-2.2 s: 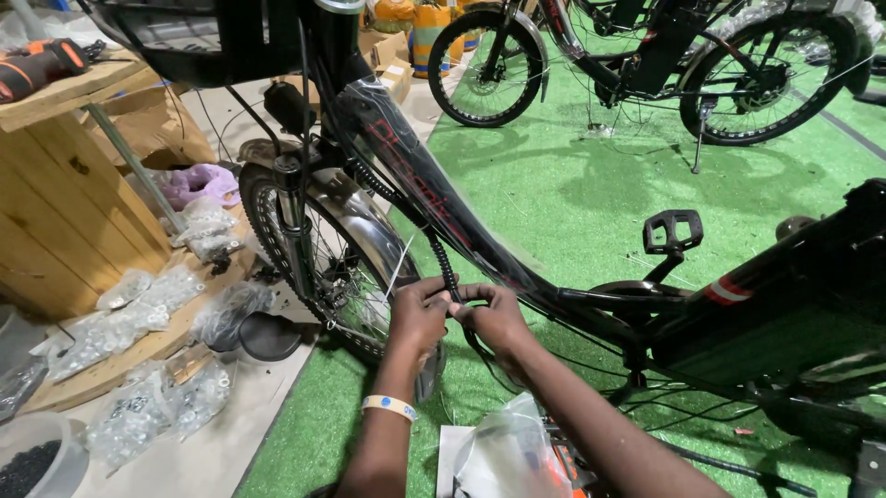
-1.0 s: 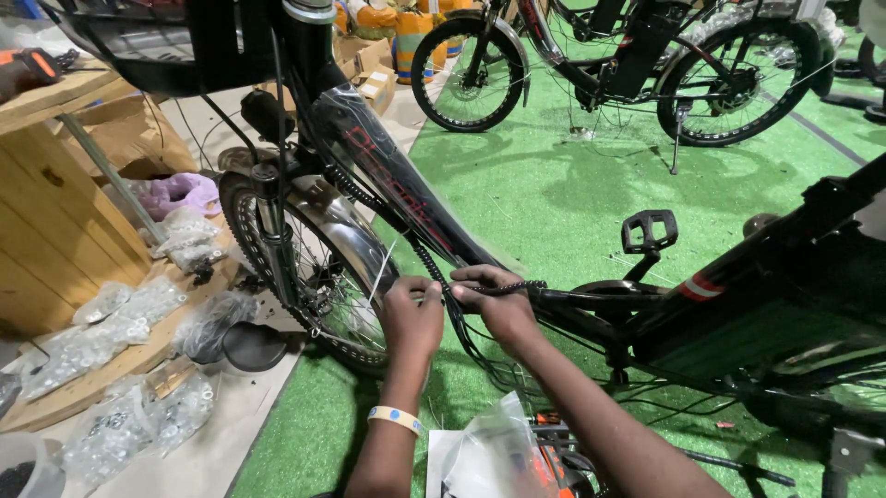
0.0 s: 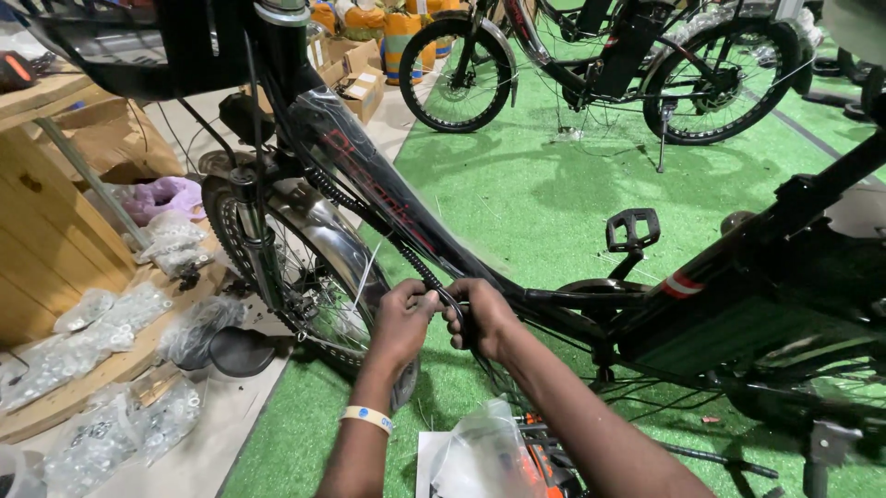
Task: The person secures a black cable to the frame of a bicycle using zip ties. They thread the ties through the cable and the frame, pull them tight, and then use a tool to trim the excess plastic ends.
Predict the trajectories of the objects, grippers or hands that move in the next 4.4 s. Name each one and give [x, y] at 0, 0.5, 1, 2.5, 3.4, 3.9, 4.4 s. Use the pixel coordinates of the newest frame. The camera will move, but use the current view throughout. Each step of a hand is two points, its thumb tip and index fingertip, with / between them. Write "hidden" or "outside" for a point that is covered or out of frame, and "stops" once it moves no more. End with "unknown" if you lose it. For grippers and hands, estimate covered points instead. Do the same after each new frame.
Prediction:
black cable bundle with spiral wrap: [438, 288] [435, 286] [444, 287] [435, 282] [418, 279] [428, 285] [432, 288]
left hand: [428, 296]/[430, 292] [414, 282]/[442, 292] [440, 287]/[437, 303] [425, 291]/[432, 301] [423, 287]/[428, 321] [417, 297]/[425, 291] [432, 300]/[439, 282]
right hand: [447, 294]/[449, 301] [455, 276]/[456, 293] [450, 302]/[443, 278] [445, 287]/[450, 290] [428, 306]/[430, 288] [444, 296]/[447, 300] [445, 288]/[443, 299]

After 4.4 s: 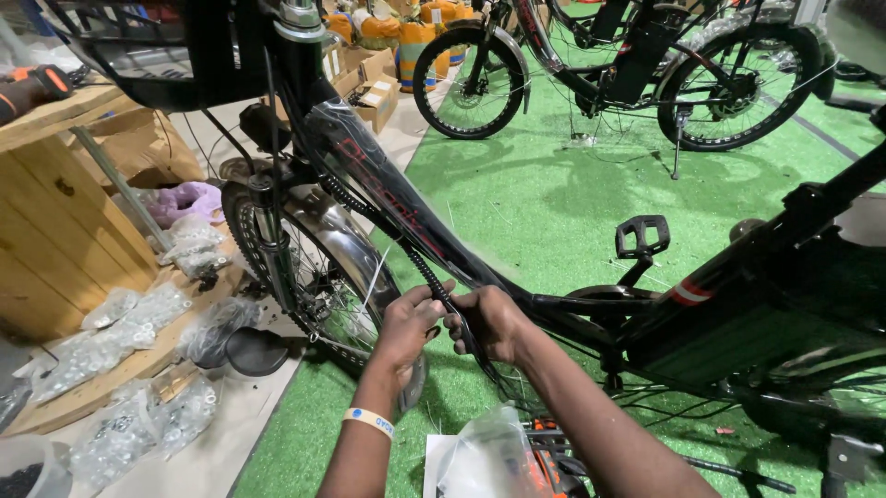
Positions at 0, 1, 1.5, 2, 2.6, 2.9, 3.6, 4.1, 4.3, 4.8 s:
black cable bundle with spiral wrap: [442, 295] [437, 310] [438, 310] [431, 310] [434, 310] [437, 301] [439, 302] [426, 309] [424, 308] [415, 305]
left hand: [441, 307]/[449, 289] [424, 308]/[424, 305] [423, 319]/[433, 326] [428, 317]/[434, 330] [434, 321]/[431, 314] [439, 320]/[435, 312] [437, 312]/[435, 317] [425, 326]/[428, 342] [418, 326]/[423, 345] [416, 320]/[428, 338]
right hand: [454, 295]/[452, 306] [450, 310]/[454, 320] [446, 330]/[443, 302] [434, 328]/[432, 315] [453, 315]/[460, 323] [452, 311]/[451, 313] [461, 320]/[459, 321] [432, 342]/[433, 308] [435, 345]/[429, 314] [429, 332]/[422, 322]

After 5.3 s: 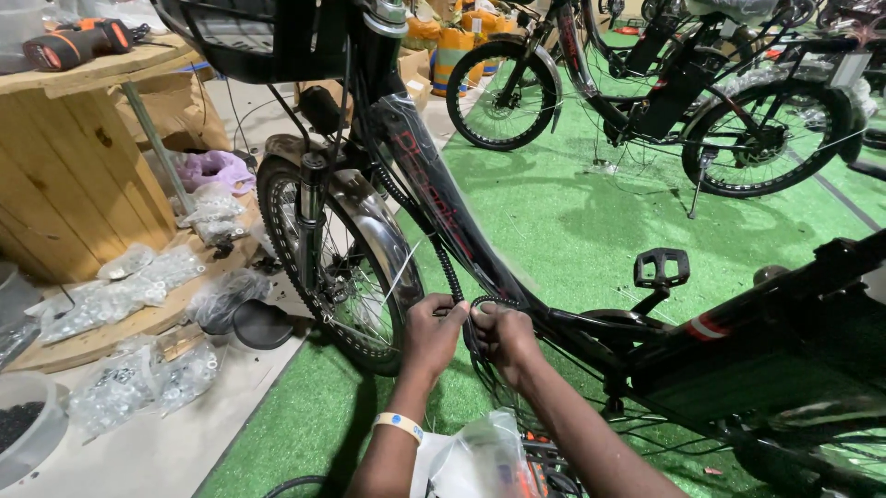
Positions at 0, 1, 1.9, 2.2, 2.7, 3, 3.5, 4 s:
left hand: [464, 308]/[459, 305] [463, 312]/[457, 324] [443, 299]/[459, 307] [463, 311]/[472, 304] [473, 316]/[485, 298] [472, 317]/[483, 298] [461, 315]/[459, 309] [449, 312]/[452, 329]
right hand: [474, 311]/[479, 313] [474, 330]/[470, 330] [469, 320]/[469, 304] [484, 310]/[479, 311] [485, 315]/[491, 314] [486, 319]/[481, 311] [473, 334]/[472, 331] [462, 339]/[476, 319]

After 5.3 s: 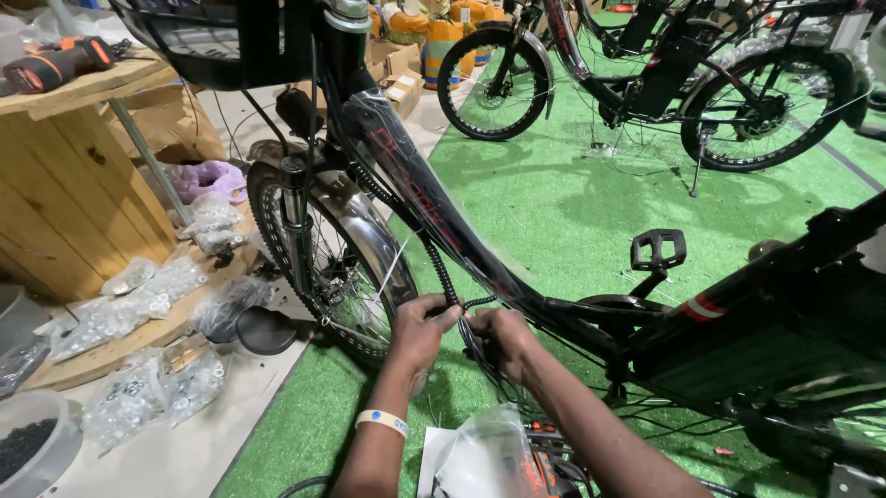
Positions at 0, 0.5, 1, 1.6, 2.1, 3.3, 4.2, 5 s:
left hand: [456, 316]/[453, 304] [470, 320]/[472, 296] [461, 321]/[461, 322] [447, 311]/[457, 319] [463, 321]/[472, 314] [461, 319]/[474, 309] [454, 316]/[455, 314] [452, 331]/[451, 327]
right hand: [472, 324]/[475, 323] [479, 318]/[484, 318] [477, 310]/[481, 306] [469, 323]/[470, 307] [477, 323]/[476, 303] [464, 321]/[465, 313] [467, 330]/[463, 322] [471, 330]/[466, 327]

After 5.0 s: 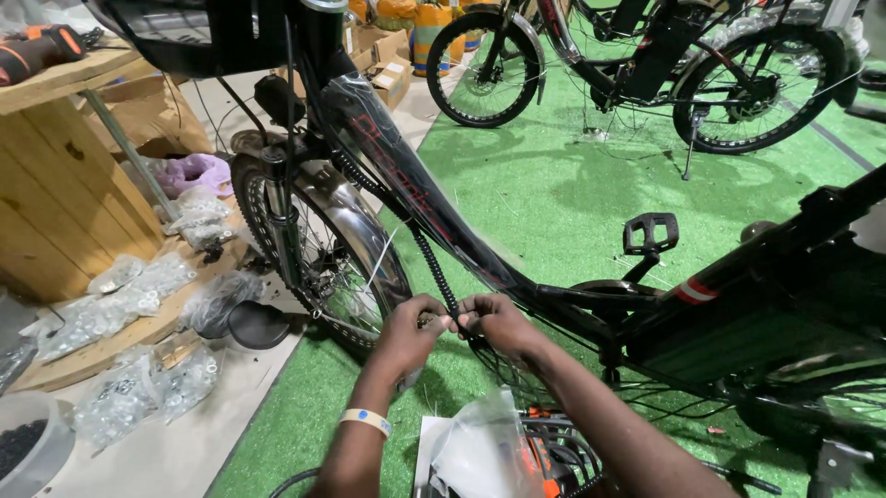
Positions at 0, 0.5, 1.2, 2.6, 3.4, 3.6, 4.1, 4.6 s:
left hand: [444, 321]/[443, 317] [430, 309]/[442, 318] [431, 307]/[445, 317] [452, 313]/[455, 306] [455, 310]/[456, 298] [451, 313]/[446, 304] [440, 315]/[445, 321] [453, 320]/[454, 326]
right hand: [463, 319]/[458, 316] [458, 322]/[459, 309] [447, 329]/[447, 315] [461, 325]/[466, 311] [473, 309]/[470, 303] [465, 314]/[460, 311] [458, 324]/[457, 323] [460, 330]/[461, 306]

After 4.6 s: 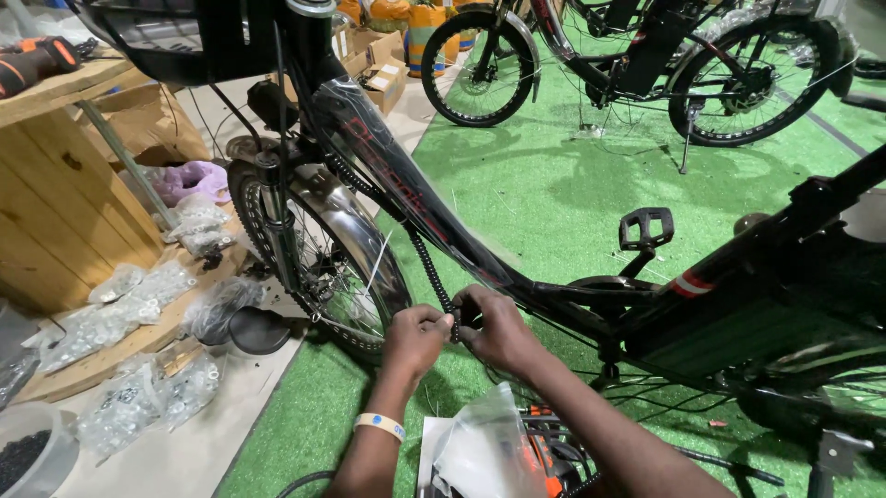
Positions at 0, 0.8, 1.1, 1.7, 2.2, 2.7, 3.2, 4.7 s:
left hand: [452, 321]/[452, 327] [453, 317]/[460, 304] [446, 316]/[446, 304] [444, 316]/[440, 305] [434, 318]/[431, 304] [444, 323]/[444, 320] [434, 328]/[438, 327] [442, 323]/[442, 316]
right hand: [458, 331]/[459, 307] [471, 320]/[472, 313] [455, 325]/[455, 312] [457, 322]/[457, 311] [453, 330]/[447, 321] [442, 335]/[442, 334] [450, 338]/[446, 317] [449, 337]/[452, 332]

